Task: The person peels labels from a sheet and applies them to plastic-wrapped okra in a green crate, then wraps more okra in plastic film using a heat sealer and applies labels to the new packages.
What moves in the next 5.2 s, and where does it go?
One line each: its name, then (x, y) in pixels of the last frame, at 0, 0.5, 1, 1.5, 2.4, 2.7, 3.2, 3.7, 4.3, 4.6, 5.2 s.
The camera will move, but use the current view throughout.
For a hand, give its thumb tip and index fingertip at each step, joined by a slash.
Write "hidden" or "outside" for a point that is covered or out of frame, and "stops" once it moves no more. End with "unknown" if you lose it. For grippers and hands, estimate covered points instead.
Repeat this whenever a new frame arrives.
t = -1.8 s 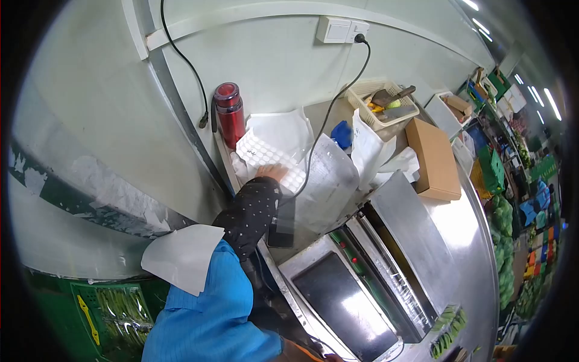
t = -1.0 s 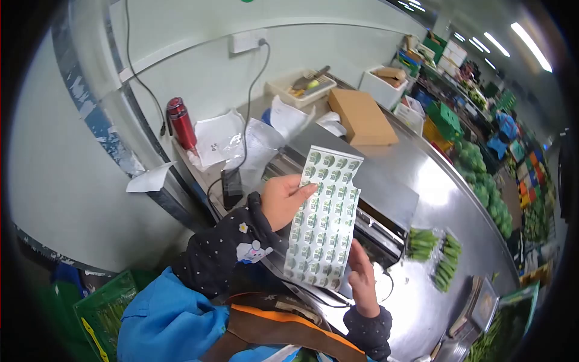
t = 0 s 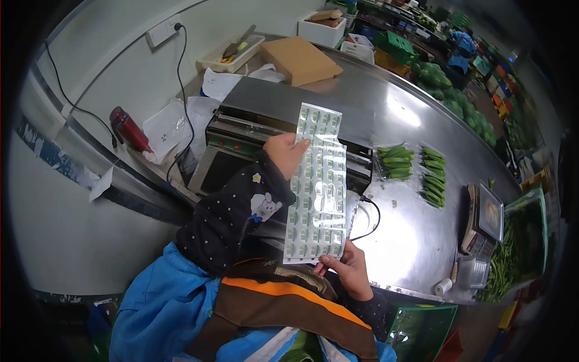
sheet of green and white oval labels: (317, 185) (379, 217) (407, 277) (373, 315) (386, 337) (404, 323) (415, 308) (406, 319) (410, 334) (409, 337) (409, 347)
left hand: (304, 144)/(305, 143) (380, 183)/(381, 183) (395, 287)/(407, 279) (376, 297)/(376, 299) (398, 329)/(395, 322) (415, 303)/(412, 302) (398, 322)/(413, 296) (398, 322)/(403, 317) (414, 327)/(413, 325) (411, 334)/(416, 325) (403, 350)/(401, 348)
right hand: (323, 257)/(322, 246) (362, 282)/(360, 276) (381, 303)/(381, 298) (408, 304)/(413, 296) (425, 330)/(430, 323) (409, 332)/(409, 328) (402, 330)/(416, 318) (406, 336)/(410, 331) (416, 345)/(406, 345) (412, 347)/(404, 348) (414, 351)/(421, 351)

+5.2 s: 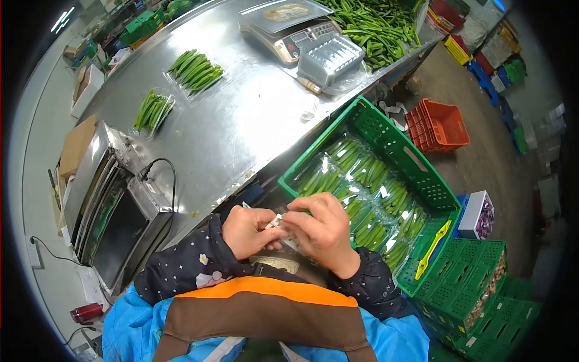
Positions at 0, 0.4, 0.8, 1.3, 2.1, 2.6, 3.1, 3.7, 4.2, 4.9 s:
sheet of green and white oval labels: (276, 226) (302, 215) (309, 213) (282, 210) (282, 210) (279, 216) (286, 216) (293, 222) (292, 222) (310, 217)
left hand: (284, 232)/(281, 232) (301, 225)/(301, 225) (303, 217)/(304, 219) (278, 225)/(279, 225) (280, 228)/(278, 228) (279, 231)/(277, 233) (283, 221)/(284, 221) (290, 218)/(290, 225) (287, 223)/(288, 228) (302, 216)/(303, 221)
right hand: (292, 223)/(293, 216) (314, 217)/(317, 197) (369, 159)/(378, 144) (352, 136)/(353, 126) (351, 136)/(353, 125) (324, 165)/(326, 165) (314, 179)/(309, 179) (315, 224)/(315, 206) (350, 192)/(354, 180) (378, 220)/(381, 217)

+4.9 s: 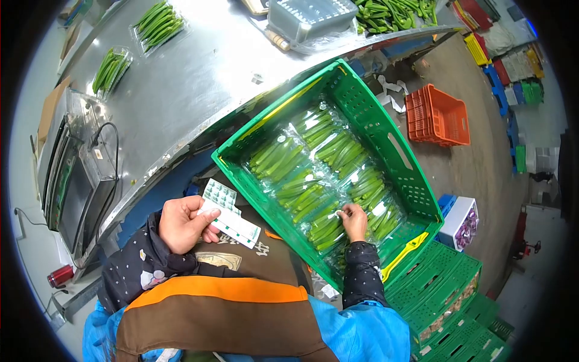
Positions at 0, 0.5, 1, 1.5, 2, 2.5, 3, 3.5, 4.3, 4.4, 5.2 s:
sheet of green and white oval labels: (226, 214) (232, 219) (246, 219) (246, 218) (209, 187) (316, 150) (268, 177) (266, 214) (266, 229) (266, 227) (262, 208)
left hand: (215, 212)/(217, 218) (225, 213)/(226, 218) (231, 207)/(227, 219) (232, 202)/(231, 212) (158, 158)/(171, 180) (266, 207)/(267, 184) (252, 207)/(259, 187) (250, 205)/(252, 193) (254, 226)/(261, 220) (257, 225)/(264, 220) (237, 217)/(243, 217)
right hand: (341, 213)/(346, 210) (263, 238)/(264, 229) (267, 241)/(269, 228) (282, 246)/(277, 238) (370, 244)/(370, 243) (339, 217)/(354, 191) (290, 226)/(302, 199) (295, 209)/(306, 197) (272, 220)/(288, 185) (275, 215)/(281, 205) (356, 138)/(363, 129)

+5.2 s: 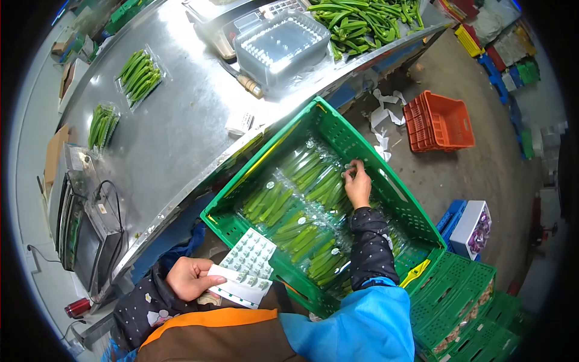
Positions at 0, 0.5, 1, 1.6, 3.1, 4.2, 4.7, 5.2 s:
sheet of green and white oval labels: (244, 270) (241, 268) (248, 270) (255, 277) (123, 260) outside outside outside
left hand: (221, 280)/(228, 277) (219, 280)/(222, 279) (224, 282)/(228, 281) (244, 276)/(245, 276) (113, 264)/(119, 260) outside outside outside
right hand: (346, 175)/(352, 164) (361, 183)/(365, 179) (373, 205)/(374, 203) (276, 279)/(274, 263) (257, 225)/(254, 216) (144, 356)/(141, 359) outside outside

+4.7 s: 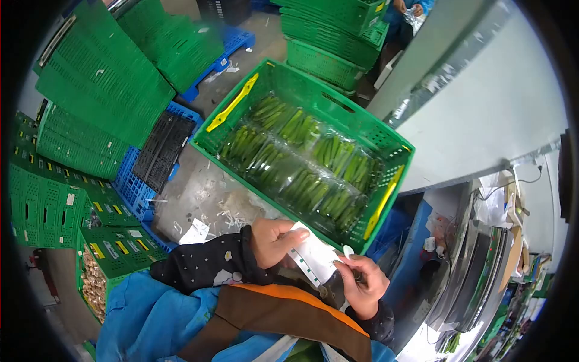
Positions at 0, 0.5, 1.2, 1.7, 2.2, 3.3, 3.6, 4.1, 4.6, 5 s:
sheet of green and white oval labels: (313, 254) (252, 196) (202, 192) (203, 204) (203, 160) (232, 202) (233, 191) (221, 204) (187, 206) (190, 227)
left hand: (301, 236)/(305, 242) (237, 178)/(243, 194) (176, 176)/(187, 187) (180, 192)/(190, 200) (185, 186)/(198, 188) (215, 194)/(202, 196) (221, 188)/(212, 195) (224, 197)/(223, 196) (175, 205)/(179, 202) (177, 229)/(180, 225)
right hand: (339, 266)/(349, 260) (287, 216)/(294, 192) (345, 194)/(353, 181) (308, 178)/(312, 176) (268, 154)/(257, 152) (246, 191)/(261, 198) (256, 173)/(253, 145) (219, 194)/(209, 189) (298, 140)/(303, 125) (277, 148)/(280, 136)

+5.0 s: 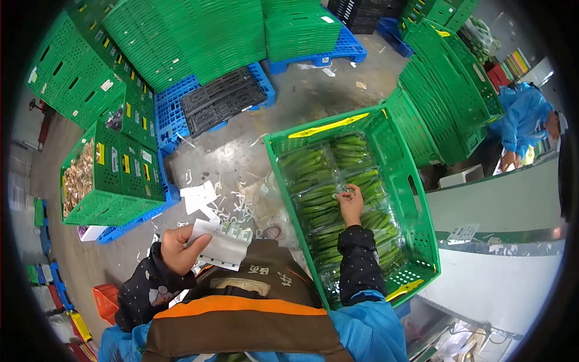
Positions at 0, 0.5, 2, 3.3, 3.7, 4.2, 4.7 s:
sheet of green and white oval labels: (221, 244) (216, 247) (250, 228) (285, 236) (304, 247) (282, 223) (335, 224)
left hand: (206, 238)/(210, 233) (199, 244)/(202, 240) (239, 218)/(241, 219) (275, 224)/(275, 223) (298, 234)/(293, 232) (269, 237)/(268, 222) (321, 246)/(326, 228)
right hand: (337, 195)/(347, 186) (336, 166)/(338, 164) (365, 145)/(372, 135) (345, 193)/(342, 192) (337, 249)/(340, 244) (391, 215)/(396, 210) (350, 257)/(362, 236)

